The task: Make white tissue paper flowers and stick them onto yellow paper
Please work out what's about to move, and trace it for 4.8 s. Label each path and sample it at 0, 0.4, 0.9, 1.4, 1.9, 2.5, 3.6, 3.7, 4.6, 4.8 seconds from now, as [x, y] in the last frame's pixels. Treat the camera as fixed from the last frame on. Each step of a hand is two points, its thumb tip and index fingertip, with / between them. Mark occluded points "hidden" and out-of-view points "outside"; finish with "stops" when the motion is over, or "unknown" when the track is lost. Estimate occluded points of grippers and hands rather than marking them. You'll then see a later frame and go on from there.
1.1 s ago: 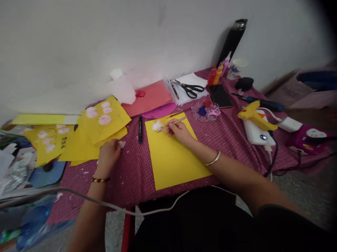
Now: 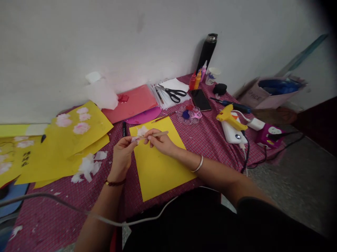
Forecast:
thin wooden-handled paintbrush: [153, 136] [155, 130] [160, 125] [159, 129] [162, 124] [156, 126] [162, 124] [162, 125] [156, 131] [157, 130]
small white tissue piece: [135, 140] [134, 137] [146, 130] [148, 129] [146, 131] [144, 131] hidden hidden hidden hidden
small white tissue piece: [101, 155] [101, 155] [101, 155] [101, 155] [101, 155] [101, 155] [105, 154] [103, 154] [137, 137] [139, 137]
left hand: [139, 142]/[136, 139] [131, 137]/[127, 133] [149, 132]/[150, 130] [147, 132]/[148, 125] [143, 131]/[144, 133] [141, 131]/[141, 132] [105, 156]/[105, 157] [102, 155]/[102, 157] [142, 139]/[139, 138] [139, 137]/[139, 137]
right hand: [147, 137]/[145, 140] [152, 128]/[150, 130] [161, 119]/[158, 121] [158, 124]/[158, 125] [160, 120]/[159, 123] [152, 129]/[150, 132] [157, 122]/[157, 125] [157, 122]/[157, 125] [149, 132]/[147, 133] [149, 130]/[148, 132]

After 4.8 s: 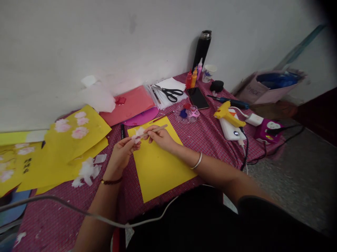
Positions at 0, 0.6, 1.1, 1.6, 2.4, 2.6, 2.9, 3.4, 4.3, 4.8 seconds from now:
thin wooden-handled paintbrush: [154, 131] [159, 126] [160, 121] [157, 125] [155, 127] [154, 127] [154, 127] [160, 124] [161, 124] [157, 127]
small white tissue piece: [136, 139] [141, 128] [144, 129] [145, 133] [143, 132] [144, 132] [143, 133] hidden hidden hidden
small white tissue piece: [101, 158] [101, 158] [101, 158] [101, 158] [101, 158] [101, 158] [101, 158] [101, 158] [101, 159] [108, 146]
left hand: [136, 139]/[137, 139] [141, 127]/[140, 126] [143, 126]/[144, 125] [144, 134]/[145, 133] [141, 133]/[140, 134] [141, 133]/[140, 134] [141, 133]/[140, 135] [111, 138]/[111, 137] [99, 164]/[100, 161] [110, 148]/[107, 149]
right hand: [146, 131]/[145, 133] [154, 119]/[152, 123] [156, 119]/[154, 120] [155, 122]/[154, 125] [153, 125]/[150, 128] [152, 126]/[150, 129] [151, 127]/[149, 131] [159, 121]/[157, 124] [158, 122]/[156, 125] [153, 123]/[152, 127]

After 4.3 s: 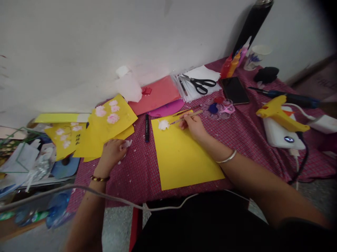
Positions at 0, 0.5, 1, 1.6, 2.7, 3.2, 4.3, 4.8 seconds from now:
thin wooden-handled paintbrush: [186, 118] [183, 120] [178, 127] [188, 112] [189, 115] [182, 120] [180, 120] [186, 120]
small white tissue piece: [127, 143] [135, 133] [158, 129] [167, 117] [165, 125] [165, 125] [164, 124] hidden
left hand: [126, 147]/[127, 145] [137, 135]/[134, 136] [160, 134]/[158, 132] [167, 115]/[166, 113] [165, 127]/[168, 126] [162, 126]/[165, 124] [162, 121]/[162, 122] [150, 120]/[151, 120]
right hand: [184, 114]/[181, 118] [179, 116]/[177, 120] [173, 126]/[169, 128] [187, 108]/[185, 109] [187, 109]/[186, 114] [177, 118]/[178, 120] [176, 121]/[174, 123] [182, 117]/[179, 119]

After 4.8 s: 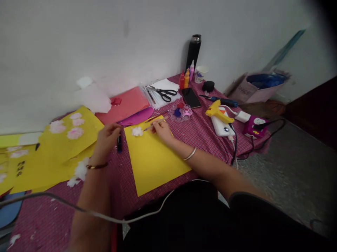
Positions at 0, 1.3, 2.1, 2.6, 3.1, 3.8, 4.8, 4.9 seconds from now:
thin wooden-handled paintbrush: [155, 125] [145, 130] [152, 121] [154, 119] [155, 121] [150, 129] [154, 129] [154, 129]
small white tissue piece: hidden [123, 140] [131, 126] [135, 122] [138, 126] [135, 132] [138, 138] [138, 137]
left hand: [119, 129]/[121, 129] [128, 142]/[126, 141] [127, 123]/[130, 125] [135, 122]/[138, 123] [136, 123]/[137, 123] [130, 134]/[132, 132] [144, 153]/[142, 144] [144, 153]/[142, 144]
right hand: [151, 123]/[149, 124] [141, 129]/[140, 131] [150, 118]/[148, 119] [148, 119]/[148, 118] [146, 122]/[146, 121] [145, 130]/[144, 134] [147, 148]/[139, 141] [146, 147]/[138, 140]

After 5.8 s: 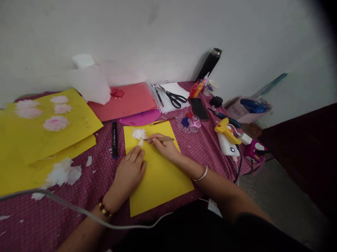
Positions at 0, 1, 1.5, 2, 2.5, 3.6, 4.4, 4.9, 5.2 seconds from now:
thin wooden-handled paintbrush: [159, 139] [168, 136] [157, 142] [166, 136] [169, 132] [168, 135] [164, 140] [162, 156] [161, 159]
small white tissue piece: hidden hidden hidden hidden hidden [48, 176] [115, 158] [143, 155] [140, 158]
white tissue square: hidden hidden hidden hidden hidden [36, 180] [102, 154] [110, 152] [106, 163]
left hand: [145, 162]/[144, 151] [144, 161]/[145, 151] [145, 162]/[144, 151] [138, 146]/[138, 149] [94, 144]/[88, 149] [46, 185]/[45, 189] [116, 158]/[108, 156] [113, 153]/[113, 159] [134, 161]/[133, 159]
right hand: [153, 139]/[148, 141] [161, 134]/[157, 135] [150, 142]/[145, 141] [159, 135]/[157, 138] [163, 130]/[160, 132] [160, 136]/[157, 137] [155, 140]/[151, 142] [146, 159]/[151, 161] [146, 163]/[149, 165]

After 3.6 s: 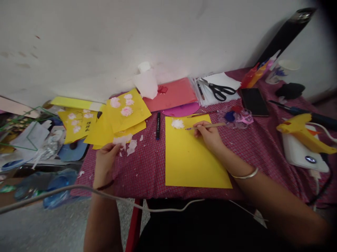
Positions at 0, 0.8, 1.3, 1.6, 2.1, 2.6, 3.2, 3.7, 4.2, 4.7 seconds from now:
thin wooden-handled paintbrush: [206, 126] [202, 129] [197, 143] [196, 145] [200, 137] [199, 135] [206, 125] [204, 123] [195, 127] [195, 128]
small white tissue piece: [123, 140] [159, 137] [180, 138] [177, 141] [173, 132] [176, 134] [183, 123] [183, 124] hidden hidden
white tissue square: [118, 141] [150, 133] [155, 132] [152, 140] [148, 152] stops
left hand: [122, 145]/[121, 147] [160, 136]/[154, 135] [158, 132]/[157, 137] [172, 142]/[172, 141] [178, 134]/[175, 132] [170, 128]/[175, 133] [181, 125]/[178, 127] [181, 122]/[182, 118] [185, 146]/[187, 143] [188, 148]/[187, 143]
right hand: [197, 126]/[195, 127] [192, 128]/[188, 129] [183, 142]/[187, 145] [182, 145]/[184, 148] [194, 135]/[184, 136] [192, 132]/[185, 135] [200, 126]/[197, 123] [199, 119]/[196, 122] [191, 127]/[186, 127] [192, 127]/[186, 127]

